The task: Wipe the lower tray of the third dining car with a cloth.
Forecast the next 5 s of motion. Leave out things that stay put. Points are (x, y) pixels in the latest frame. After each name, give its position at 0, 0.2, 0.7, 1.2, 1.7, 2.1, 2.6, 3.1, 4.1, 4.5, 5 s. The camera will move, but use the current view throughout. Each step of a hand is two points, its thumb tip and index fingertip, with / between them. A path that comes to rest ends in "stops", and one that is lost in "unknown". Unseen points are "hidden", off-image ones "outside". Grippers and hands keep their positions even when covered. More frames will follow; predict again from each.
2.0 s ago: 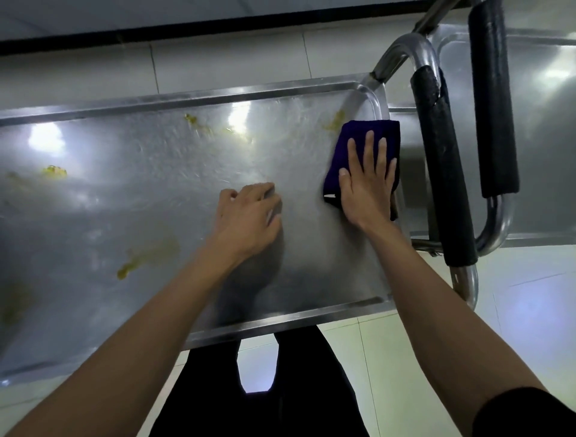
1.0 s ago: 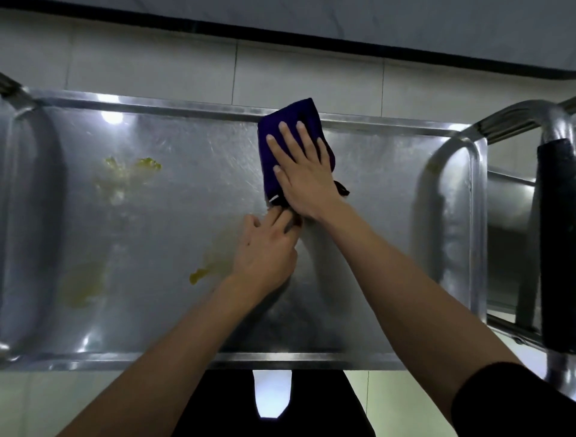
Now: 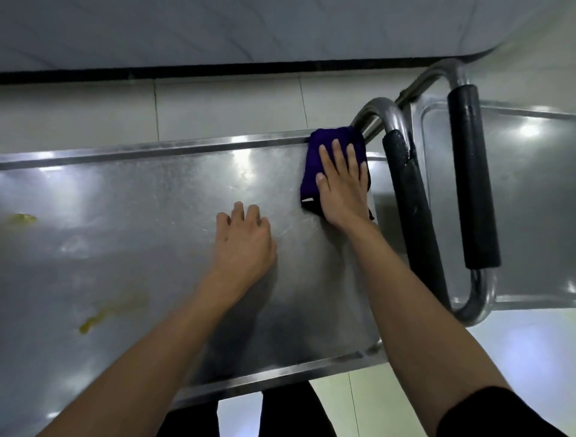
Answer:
purple cloth: (336, 169) (334, 169) (248, 159) (321, 154) (339, 221) (347, 291) (340, 330) (326, 311) (144, 210) (139, 203) (106, 194)
left hand: (264, 236)/(253, 237) (260, 240)/(254, 231) (250, 245)/(250, 221) (273, 254)/(254, 213) (279, 256)/(257, 215) (277, 256)/(255, 216) (272, 262)/(254, 223) (250, 308)/(246, 281) (43, 274)/(49, 244) (0, 258)/(1, 232) outside
right hand: (322, 173)/(326, 147) (318, 174)/(322, 146) (234, 167)/(227, 138) (308, 157)/(312, 128) (325, 225)/(332, 197) (333, 296)/(344, 265) (323, 336)/(340, 305) (299, 322)/(311, 284) (129, 208)/(143, 183) (121, 212)/(131, 180) (87, 205)/(99, 172)

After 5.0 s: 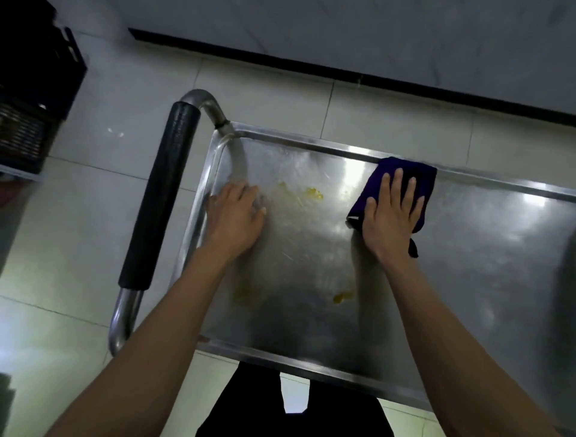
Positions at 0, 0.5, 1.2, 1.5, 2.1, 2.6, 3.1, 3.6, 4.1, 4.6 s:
purple cloth: (394, 196) (317, 178) (227, 163) (286, 185) (412, 234) (396, 236) (310, 233) (260, 226) (279, 227) (248, 212)
left hand: (261, 208)/(253, 188) (232, 217)/(224, 203) (209, 228)/(193, 207) (214, 225)/(201, 212) (321, 257)/(314, 248) (317, 249)/(314, 244) (233, 248)/(239, 233) (173, 248)/(169, 230) (191, 257)/(183, 234) (202, 265)/(195, 238)
right hand: (375, 200)/(392, 176) (298, 186)/(307, 158) (211, 178)/(209, 153) (269, 193)/(273, 167) (397, 238)/(404, 211) (376, 243)/(384, 215) (288, 242)/(296, 213) (242, 235)/(248, 206) (264, 235)/(267, 208) (231, 227)/(229, 198)

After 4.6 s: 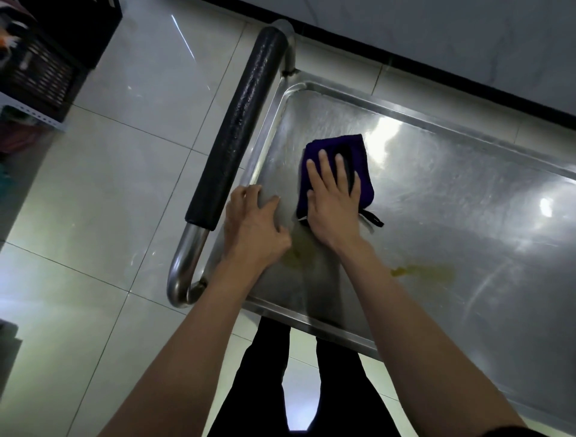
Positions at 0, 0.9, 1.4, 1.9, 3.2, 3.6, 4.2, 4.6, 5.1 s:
purple cloth: (335, 178) (449, 239) (516, 283) (446, 286) (434, 282) (382, 250) (346, 236) (302, 222) (301, 223)
left hand: (283, 227)/(275, 199) (401, 256)/(392, 234) (396, 258)/(399, 239) (390, 263)/(398, 239) (358, 333)/(362, 308) (356, 338)/(355, 316) (302, 321)/(292, 298) (297, 321)/(283, 295) (300, 320)/(285, 295)
right hand: (314, 191)/(315, 159) (428, 248)/(433, 218) (492, 289)/(503, 260) (421, 297)/(431, 267) (419, 300)/(423, 262) (364, 263)/(366, 228) (325, 252)/(331, 220) (281, 241)/(285, 210) (283, 244)/(284, 213)

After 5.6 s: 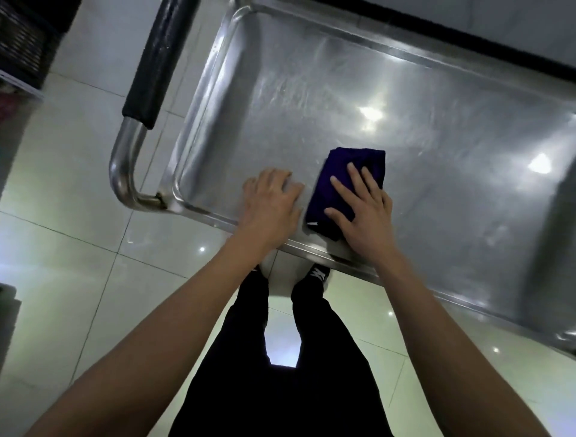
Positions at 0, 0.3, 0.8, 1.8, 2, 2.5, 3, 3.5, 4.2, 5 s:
purple cloth: (347, 190) (399, 221) (404, 246) (268, 196) (247, 183) (178, 144) (172, 146) (176, 143) (210, 85) (258, 62)
left hand: (300, 207)/(298, 185) (324, 202)/(321, 182) (322, 207)/(320, 183) (189, 239)/(200, 220) (181, 235)/(192, 215) (174, 236)/(185, 216) (183, 210)/(184, 203) (198, 203)/(196, 203) (215, 185)/(214, 168) (225, 177)/(214, 161)
right hand: (328, 207)/(336, 176) (381, 238)/(390, 208) (383, 266)/(388, 236) (248, 217)/(253, 187) (227, 203)/(232, 173) (159, 163)/(165, 133) (175, 168)/(164, 147) (176, 170)/(155, 149) (206, 93)/(190, 78) (248, 73)/(242, 53)

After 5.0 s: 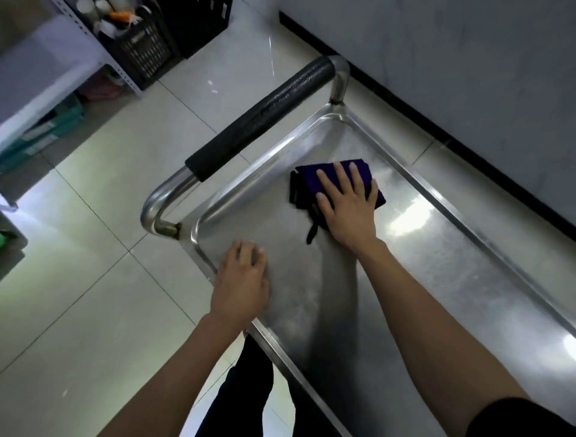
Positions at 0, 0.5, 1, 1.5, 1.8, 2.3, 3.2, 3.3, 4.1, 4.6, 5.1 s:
purple cloth: (336, 187) (328, 263) (274, 304) (244, 304) (248, 301) (327, 237) (335, 259) (321, 284) (317, 335) (431, 232) (401, 288)
left hand: (261, 277)/(258, 254) (248, 274)/(257, 253) (228, 260)/(252, 254) (226, 246)/(253, 238) (231, 246)/(246, 244) (236, 253)/(258, 244) (275, 240)/(288, 225) (295, 238)/(310, 225) (331, 256)/(348, 242) (338, 258)/(349, 240) (340, 266)/(354, 235)
right hand: (323, 194)/(324, 173) (315, 263)/(332, 243) (253, 300)/(276, 283) (223, 300)/(244, 285) (233, 295)/(258, 280) (312, 231)/(333, 215) (319, 254)/(343, 242) (306, 280)/(331, 268) (303, 334)/(327, 321) (415, 229)/(437, 215) (383, 287)/(404, 272)

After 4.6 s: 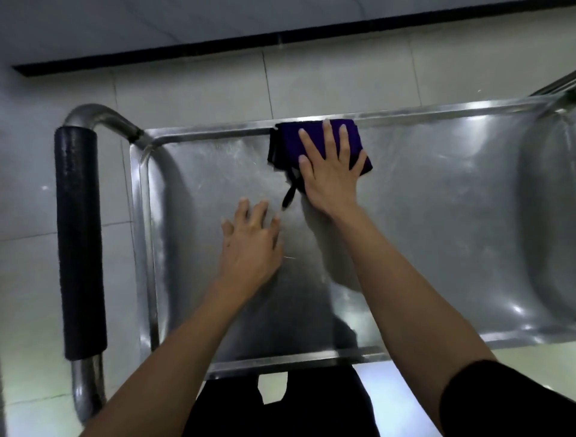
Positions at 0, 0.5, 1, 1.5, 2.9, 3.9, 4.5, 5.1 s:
purple cloth: (319, 149) (341, 211) (367, 331) (382, 279) (424, 309) (443, 143) (452, 184) (487, 301)
left hand: (280, 242)/(274, 218) (288, 243)/(272, 210) (317, 254)/(314, 221) (326, 254)/(334, 232) (349, 240)/(351, 211) (397, 237)/(386, 229) (399, 233)/(385, 223) (459, 230)/(457, 219)
right hand: (306, 159)/(309, 131) (329, 225)/(332, 197) (356, 345)/(361, 316) (367, 289)/(378, 260) (411, 323)/(417, 294) (431, 146)/(438, 121) (442, 194)/(442, 169) (479, 311)/(477, 281)

